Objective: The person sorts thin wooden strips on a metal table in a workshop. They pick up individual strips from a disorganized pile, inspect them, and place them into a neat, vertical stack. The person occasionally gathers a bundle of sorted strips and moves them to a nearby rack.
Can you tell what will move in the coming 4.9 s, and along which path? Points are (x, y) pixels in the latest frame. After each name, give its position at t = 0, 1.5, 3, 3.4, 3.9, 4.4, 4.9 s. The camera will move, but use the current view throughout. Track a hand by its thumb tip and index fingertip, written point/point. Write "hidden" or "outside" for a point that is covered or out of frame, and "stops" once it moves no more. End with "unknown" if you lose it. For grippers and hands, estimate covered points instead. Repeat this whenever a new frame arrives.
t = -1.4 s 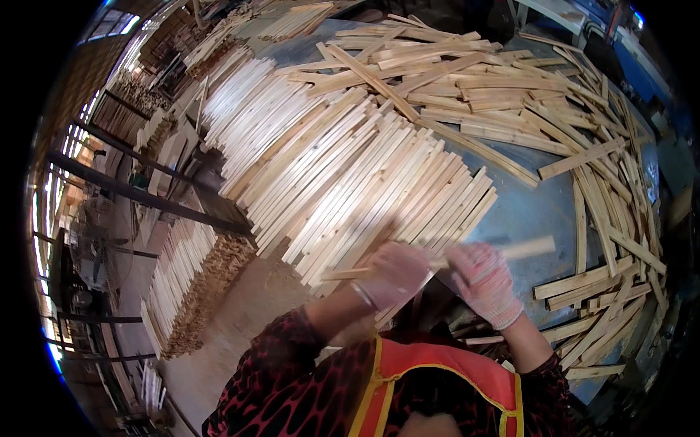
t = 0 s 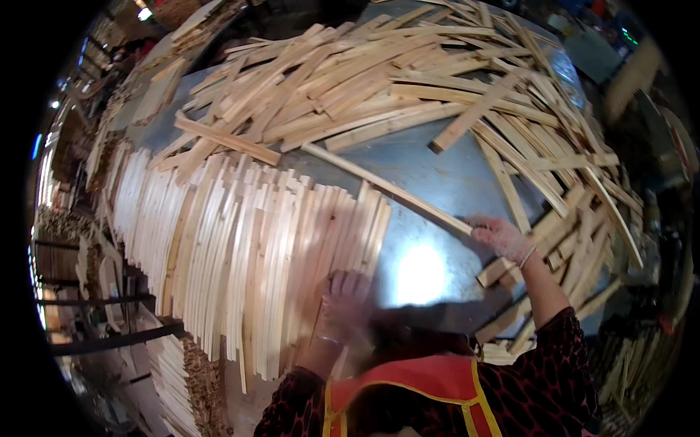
thin wooden strip: (388, 188) (368, 254) hidden hidden hidden hidden hidden
thin wooden strip: hidden (452, 285) (374, 275) hidden hidden hidden hidden
thin wooden strip: hidden (515, 165) (462, 232) (383, 288) (381, 269) hidden hidden
thin wooden strip: hidden (587, 305) (587, 305) (587, 305) (592, 307) (470, 272) (404, 260)
thin wooden strip: hidden hidden hidden (555, 182) (555, 182) (555, 182) (439, 165)
left hand: (366, 302)/(364, 279) (368, 315)/(356, 283) (376, 315)/(373, 290) (384, 306)/(379, 275) (380, 317)/(377, 283) (401, 313)/(395, 279) (402, 307)/(400, 279)
right hand: (466, 236)/(465, 225) (461, 249)/(466, 246) (465, 257)/(474, 226) (403, 314)/(408, 306) (577, 314)/(579, 310) (440, 312)/(452, 298) (499, 174)/(504, 156)

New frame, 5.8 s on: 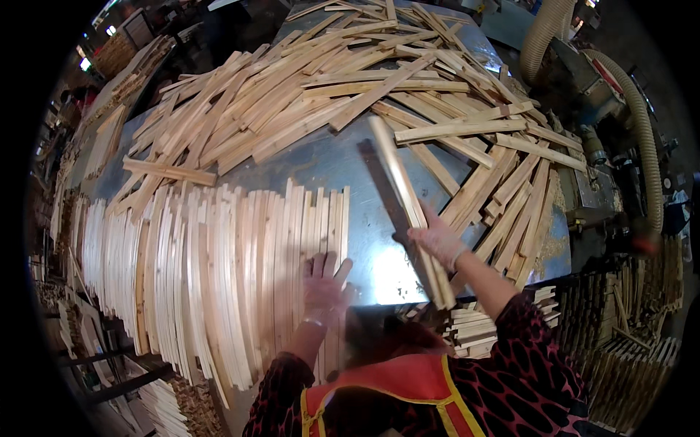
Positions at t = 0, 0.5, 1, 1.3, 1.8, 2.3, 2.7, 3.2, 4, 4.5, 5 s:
thin wooden strip: (410, 213) (348, 259) (348, 259) hidden hidden hidden hidden hidden hidden hidden hidden
thin wooden strip: (459, 129) (459, 129) (435, 102) (384, 232) (222, 388) (195, 325) hidden hidden hidden hidden hidden
thin wooden strip: hidden hidden hidden (367, 99) (367, 99) (367, 99) (404, 126) (391, 242) hidden hidden hidden
small bundle of wooden strips: hidden hidden hidden hidden hidden hidden (343, 259) (343, 259) (365, 266) (371, 250) (413, 150)
left hand: (353, 286)/(346, 261) (366, 301)/(354, 274) (360, 307)/(353, 281) (363, 297)/(355, 271) (270, 326)/(264, 323) (222, 323)/(203, 298) (354, 327)/(337, 304) (359, 323)/(340, 301) (369, 366)/(374, 365) (362, 252)/(335, 250) (349, 232)/(318, 186)
right hand: (409, 234)/(416, 200) (385, 242)/(381, 240) (406, 124)/(401, 127) (378, 284)/(370, 270) (363, 292)/(346, 260) (388, 248)/(388, 229) (420, 137)/(419, 115) (412, 260)/(415, 248) (381, 253)/(389, 235) (383, 226)/(388, 216) (425, 191)/(435, 152)

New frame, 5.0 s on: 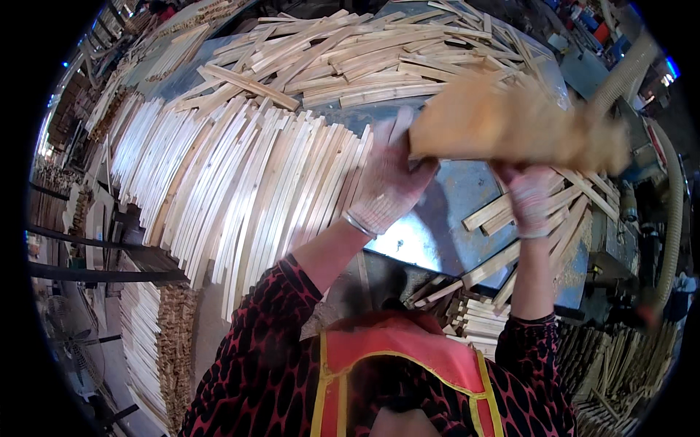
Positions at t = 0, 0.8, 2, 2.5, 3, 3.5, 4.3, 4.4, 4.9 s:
small bundle of wooden strips: (498, 131) (393, 223) hidden hidden hidden hidden hidden hidden hidden
thin wooden strip: hidden hidden (470, 130) (415, 231) hidden hidden hidden hidden hidden
wide bundle of wooden strips: hidden hidden (358, 205) (370, 225) (405, 218) (400, 211) outside hidden hidden
left hand: (439, 166)/(426, 123) (375, 241)/(371, 221) (396, 275)/(393, 248) (303, 311)/(311, 310) (350, 277)/(340, 266) (351, 263)/(344, 238) outside outside unknown
right hand: (499, 164)/(514, 138) (420, 240)/(422, 225) (471, 197)/(472, 177) (417, 232)/(436, 217) (436, 224)/(448, 213) (420, 235)/(440, 219) outside unknown

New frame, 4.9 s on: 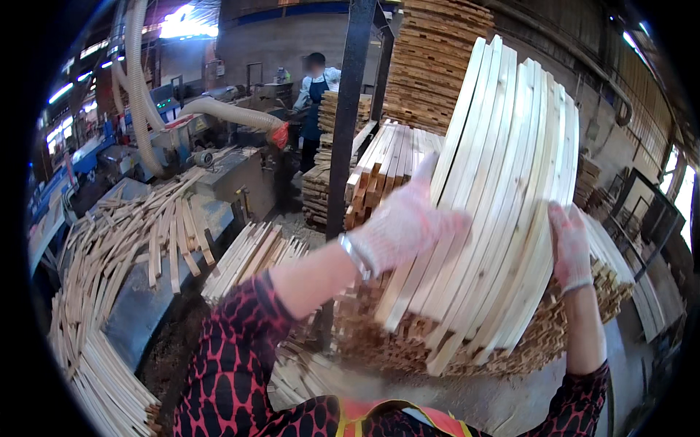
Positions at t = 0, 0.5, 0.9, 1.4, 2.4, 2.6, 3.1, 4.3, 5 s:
wide bundle of wooden strips: (498, 208) (430, 149) hidden hidden hidden hidden hidden hidden hidden
thin wooden strip: hidden hidden hidden hidden (121, 281) (137, 299) (116, 325) (121, 345) (117, 341)
thin wooden strip: hidden hidden hidden hidden (142, 235) (148, 255) (130, 287) (139, 257) (109, 298)
left hand: (461, 199)/(428, 139) (388, 126)/(381, 127) (351, 289)/(339, 247) (204, 385)/(201, 378) (147, 333)/(145, 342) (143, 336)/(141, 342) (134, 330)/(126, 334) (138, 362)/(127, 357) (127, 317)/(118, 318)
right hand: (548, 186)/(544, 184) (457, 146)/(454, 147) (516, 248)/(507, 210) (221, 324)/(223, 317) (140, 242)/(141, 246) (149, 263)/(152, 267) (144, 329)/(136, 328) (153, 274)/(148, 260) (138, 323)/(138, 327)

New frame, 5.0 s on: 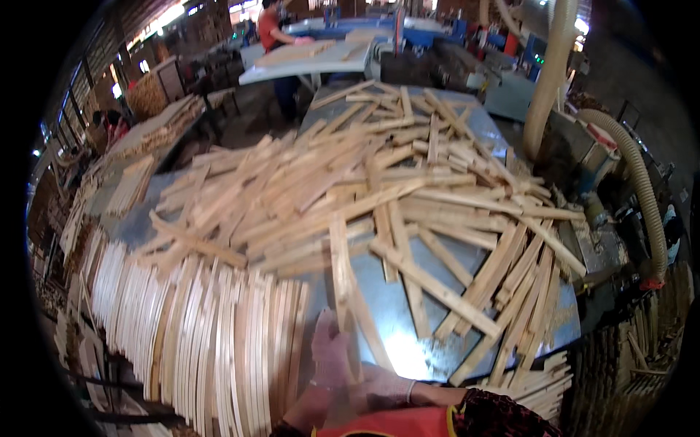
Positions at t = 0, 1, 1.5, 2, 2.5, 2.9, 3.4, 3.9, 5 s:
thin wooden strip: (342, 290) (388, 385) (540, 392) hidden hidden hidden hidden hidden hidden
thin wooden strip: (435, 287) (435, 287) (435, 287) (430, 331) (322, 347) (298, 349) hidden hidden hidden
thin wooden strip: hidden (332, 243) (332, 243) (332, 243) (332, 243) (327, 232) (347, 319) (327, 354) hidden
thin wooden strip: hidden hidden hidden hidden hidden hidden hidden (293, 278) (321, 342)
left hand: (345, 336)/(329, 313) (382, 391)/(395, 377) (391, 331)/(400, 306) (403, 344)/(408, 332) (326, 398)/(315, 377) (312, 393)/(305, 377) (337, 369)/(325, 359) (331, 392)/(325, 385) (321, 387)/(311, 367)
right hand: (355, 377)/(347, 361) (433, 405)/(426, 382) (522, 400)/(525, 397) (566, 349)/(573, 345) (394, 328)/(395, 314) (324, 270)/(333, 271) (357, 365)/(350, 359) (346, 306)/(344, 285) (377, 295)/(381, 280)

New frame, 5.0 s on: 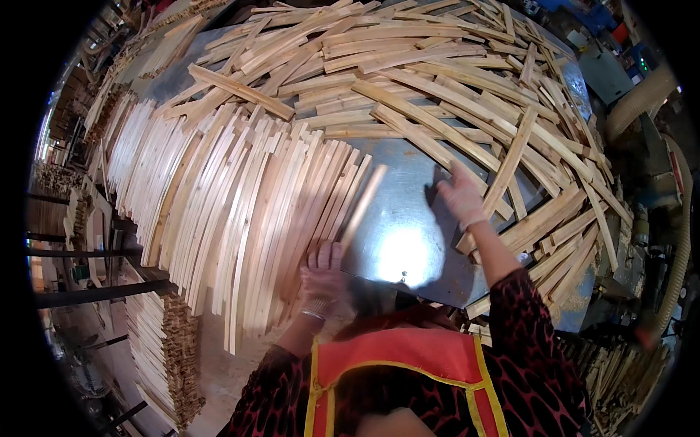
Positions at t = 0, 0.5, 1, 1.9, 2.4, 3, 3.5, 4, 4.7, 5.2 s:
thin wooden strip: (440, 155) (362, 178) (278, 205) hidden hidden hidden hidden hidden hidden hidden
thin wooden strip: hidden hidden (412, 110) (251, 261) hidden hidden hidden hidden hidden hidden
thin wooden strip: (503, 175) (503, 175) (503, 175) (503, 175) (417, 216) (372, 197) (353, 218) hidden hidden hidden
thin wooden strip: hidden hidden hidden hidden (443, 113) (421, 108) (371, 245) (362, 214) hidden hidden
thin wooden strip: hidden hidden hidden hidden hidden hidden hidden (502, 122) (480, 159) (361, 231)
thin wooden strip: hidden hidden hidden hidden hidden hidden hidden (492, 124) (471, 181) (475, 192)
left hand: (340, 270)/(336, 244) (397, 244)/(377, 217) (280, 273)/(262, 246) (266, 255)/(243, 226) (336, 259)/(317, 223) (352, 257)/(351, 230) (345, 261)/(343, 241) (346, 255)/(349, 235) (351, 258)/(349, 231) (357, 259)/(350, 231)
right hand: (435, 188)/(444, 174) (386, 210)/(388, 184) (461, 153)/(464, 132) (274, 303)/(275, 283) (418, 217)/(424, 205) (464, 141)/(459, 125) (359, 300)/(359, 283) (490, 114)/(503, 94) (497, 207)/(501, 197) (374, 272)/(376, 254)

